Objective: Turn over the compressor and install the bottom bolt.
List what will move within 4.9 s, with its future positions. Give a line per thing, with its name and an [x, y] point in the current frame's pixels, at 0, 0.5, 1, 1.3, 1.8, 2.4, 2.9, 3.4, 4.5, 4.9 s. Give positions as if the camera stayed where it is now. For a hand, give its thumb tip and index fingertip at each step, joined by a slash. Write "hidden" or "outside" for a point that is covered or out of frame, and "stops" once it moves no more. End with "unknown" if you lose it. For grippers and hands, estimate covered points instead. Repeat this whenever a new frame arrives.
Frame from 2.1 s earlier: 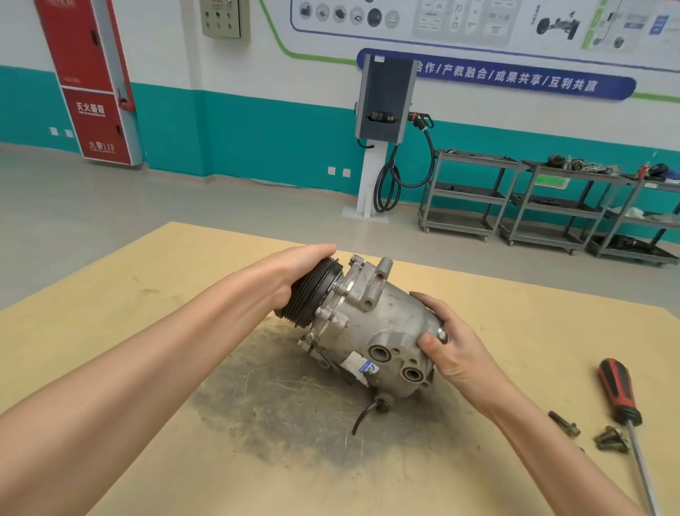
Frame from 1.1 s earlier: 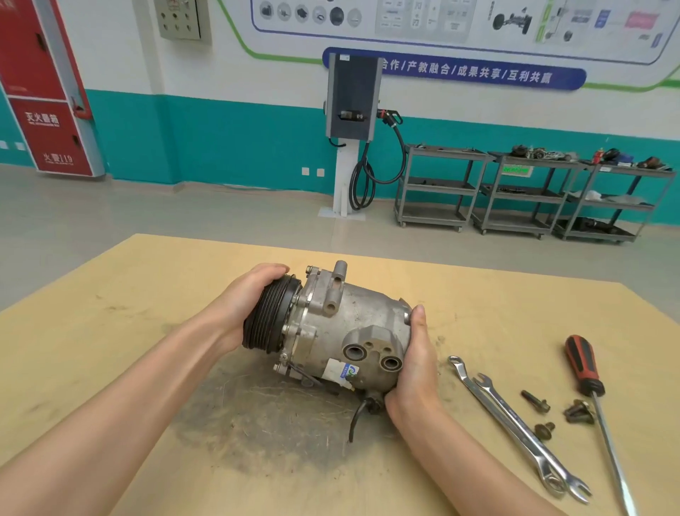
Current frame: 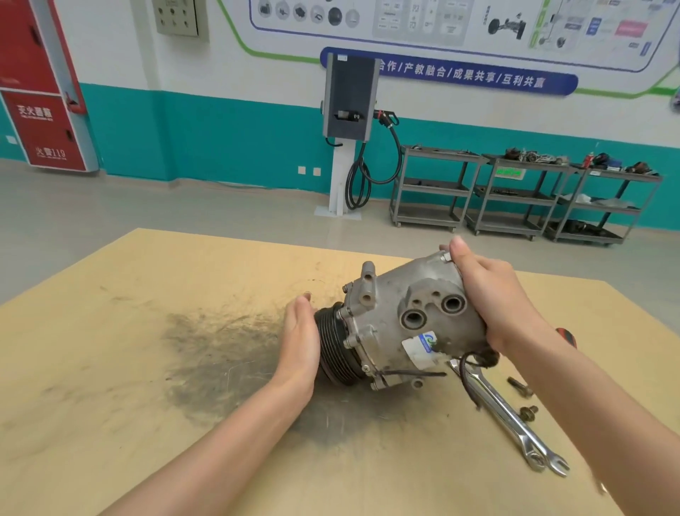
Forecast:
gray metal compressor: [402, 321] [360, 301] [323, 311] [328, 316] [390, 334] [406, 326] stops
hex bolt with washer: [520, 386] [520, 386] [520, 386] [520, 386] [520, 386] [520, 386] [521, 385] [520, 350] [444, 257] [445, 259]
left hand: [299, 296]/[310, 288] [288, 267]/[293, 258] [272, 288]/[288, 281] [278, 298]/[281, 282] [329, 313]/[327, 289] [341, 314]/[342, 293] [350, 347]/[344, 304] [342, 356]/[337, 312] [351, 368]/[339, 324] [350, 369]/[336, 322]
right hand: [450, 234]/[430, 274] [384, 207]/[380, 227] [311, 222]/[309, 223] [311, 222]/[309, 234] [377, 233]/[362, 232] [518, 270]/[484, 258] [508, 383]/[518, 375] [514, 345]/[516, 348] [440, 250]/[430, 246] [441, 248]/[427, 241]

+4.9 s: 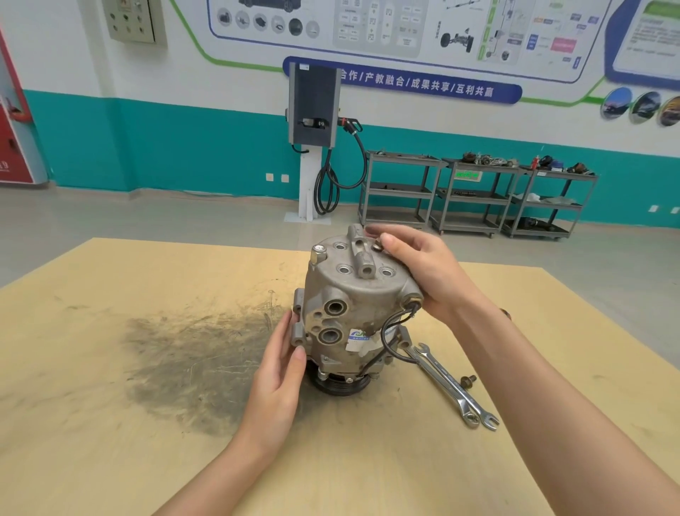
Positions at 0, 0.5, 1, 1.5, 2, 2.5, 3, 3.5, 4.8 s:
left hand: [302, 350]/[290, 310] [298, 341]/[275, 304] [302, 342]/[281, 303] [306, 351]/[291, 308] stops
right hand: [379, 238]/[366, 232] [382, 238]/[367, 237] [378, 243]/[367, 239] [378, 239]/[368, 240] [377, 247]/[370, 242] [379, 245]/[367, 237] [377, 245]/[371, 241] [373, 245]/[375, 245] [375, 244]/[370, 244]

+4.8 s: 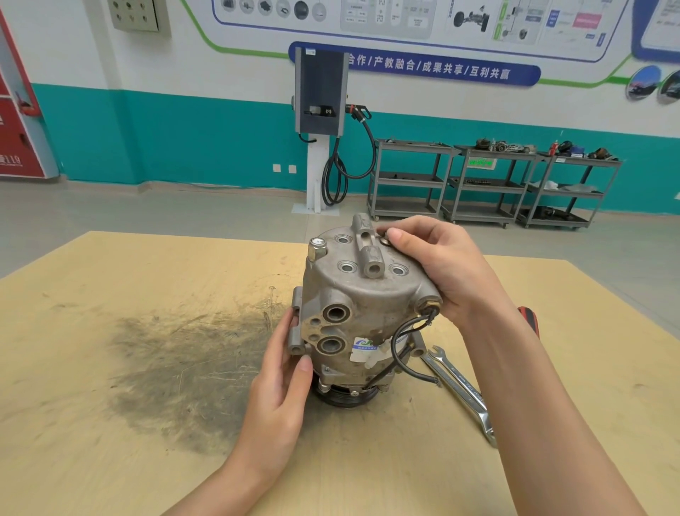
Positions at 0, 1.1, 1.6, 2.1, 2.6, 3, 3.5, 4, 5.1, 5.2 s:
hex bolt with washer: hidden hidden hidden hidden [489, 393] [489, 393] [480, 357] [411, 235] [393, 262] [393, 263]
right hand: [384, 236]/[379, 235] [378, 235]/[387, 235] [382, 233]/[386, 233] [384, 230]/[384, 230] [400, 224]/[394, 228] [502, 369]/[485, 355] [479, 371]/[480, 368] [406, 243]/[399, 214] [390, 257]/[389, 266] [385, 257]/[396, 267]

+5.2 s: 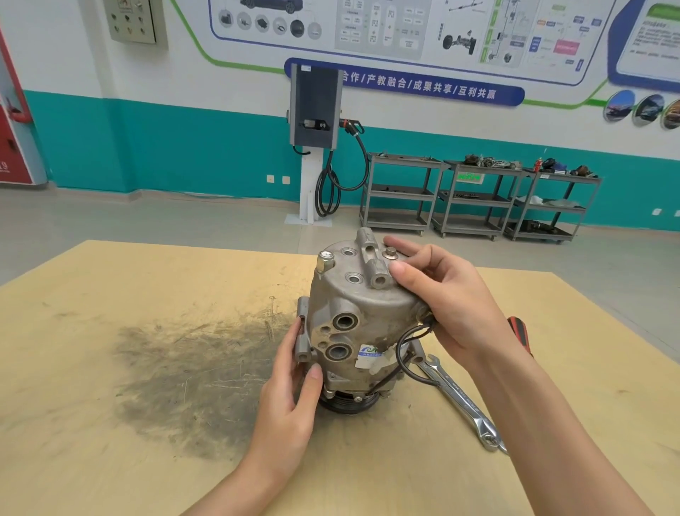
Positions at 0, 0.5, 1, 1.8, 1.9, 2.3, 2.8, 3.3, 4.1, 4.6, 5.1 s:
left hand: [320, 362]/[302, 321] [360, 399]/[305, 316] [359, 398]/[310, 322] [351, 388]/[311, 326] [351, 389]/[312, 326] [355, 391]/[311, 323] [356, 396]/[307, 324] stops
right hand: [390, 270]/[400, 279] [396, 276]/[400, 274] [402, 276]/[393, 271] [393, 270]/[406, 273] [395, 271]/[404, 271] [395, 272]/[403, 270] [398, 273]/[395, 268] [403, 270]/[393, 268] [399, 270]/[398, 267] [401, 269]/[392, 265] [398, 271]/[392, 268]

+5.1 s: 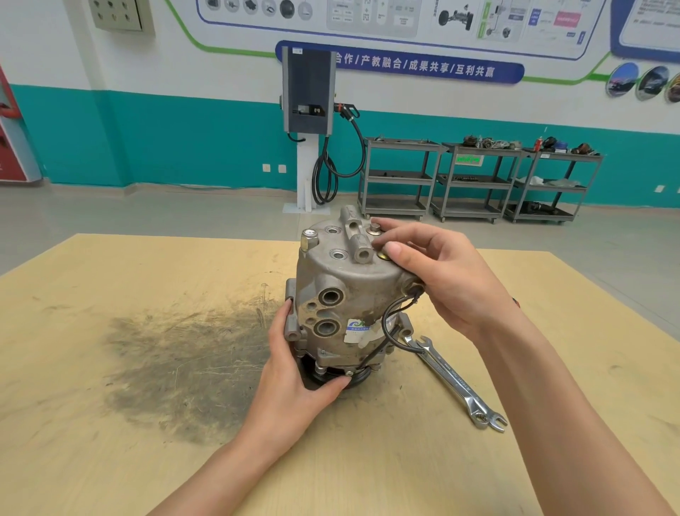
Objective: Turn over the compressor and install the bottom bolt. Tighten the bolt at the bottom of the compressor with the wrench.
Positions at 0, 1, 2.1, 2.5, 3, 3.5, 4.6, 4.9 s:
silver open-end wrench: [461, 382] [461, 382] [424, 184] [400, 195] [438, 219] [415, 211] [441, 197] [420, 214]
right hand: [382, 251]/[375, 248] [432, 327]/[441, 331] [435, 187]/[425, 185] [411, 195]/[405, 198] [444, 217]/[432, 226] [430, 202]/[410, 211] [445, 188]/[424, 202] [434, 202]/[416, 213]

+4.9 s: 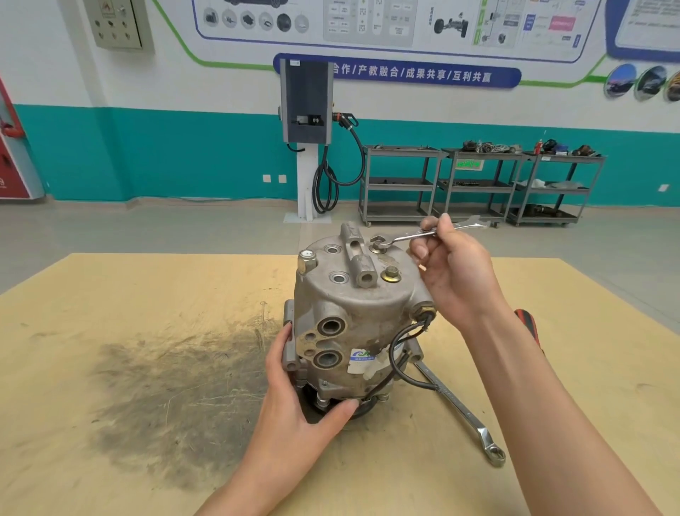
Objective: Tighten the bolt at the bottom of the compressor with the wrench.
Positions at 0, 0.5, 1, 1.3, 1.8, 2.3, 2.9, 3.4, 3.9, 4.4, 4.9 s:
silver open-end wrench: [429, 233] [437, 226] [429, 226] [414, 218] [415, 224] [429, 233] [421, 234] [446, 236] [465, 320] [498, 219] [418, 233]
right hand: [441, 214]/[422, 227] [445, 209]/[423, 222] [437, 209]/[418, 221] [419, 200]/[406, 213] [418, 207]/[402, 219] [431, 214]/[419, 232] [418, 214]/[411, 230] [446, 216]/[431, 235] [435, 285]/[427, 297] [508, 192]/[471, 227] [419, 207]/[411, 231]

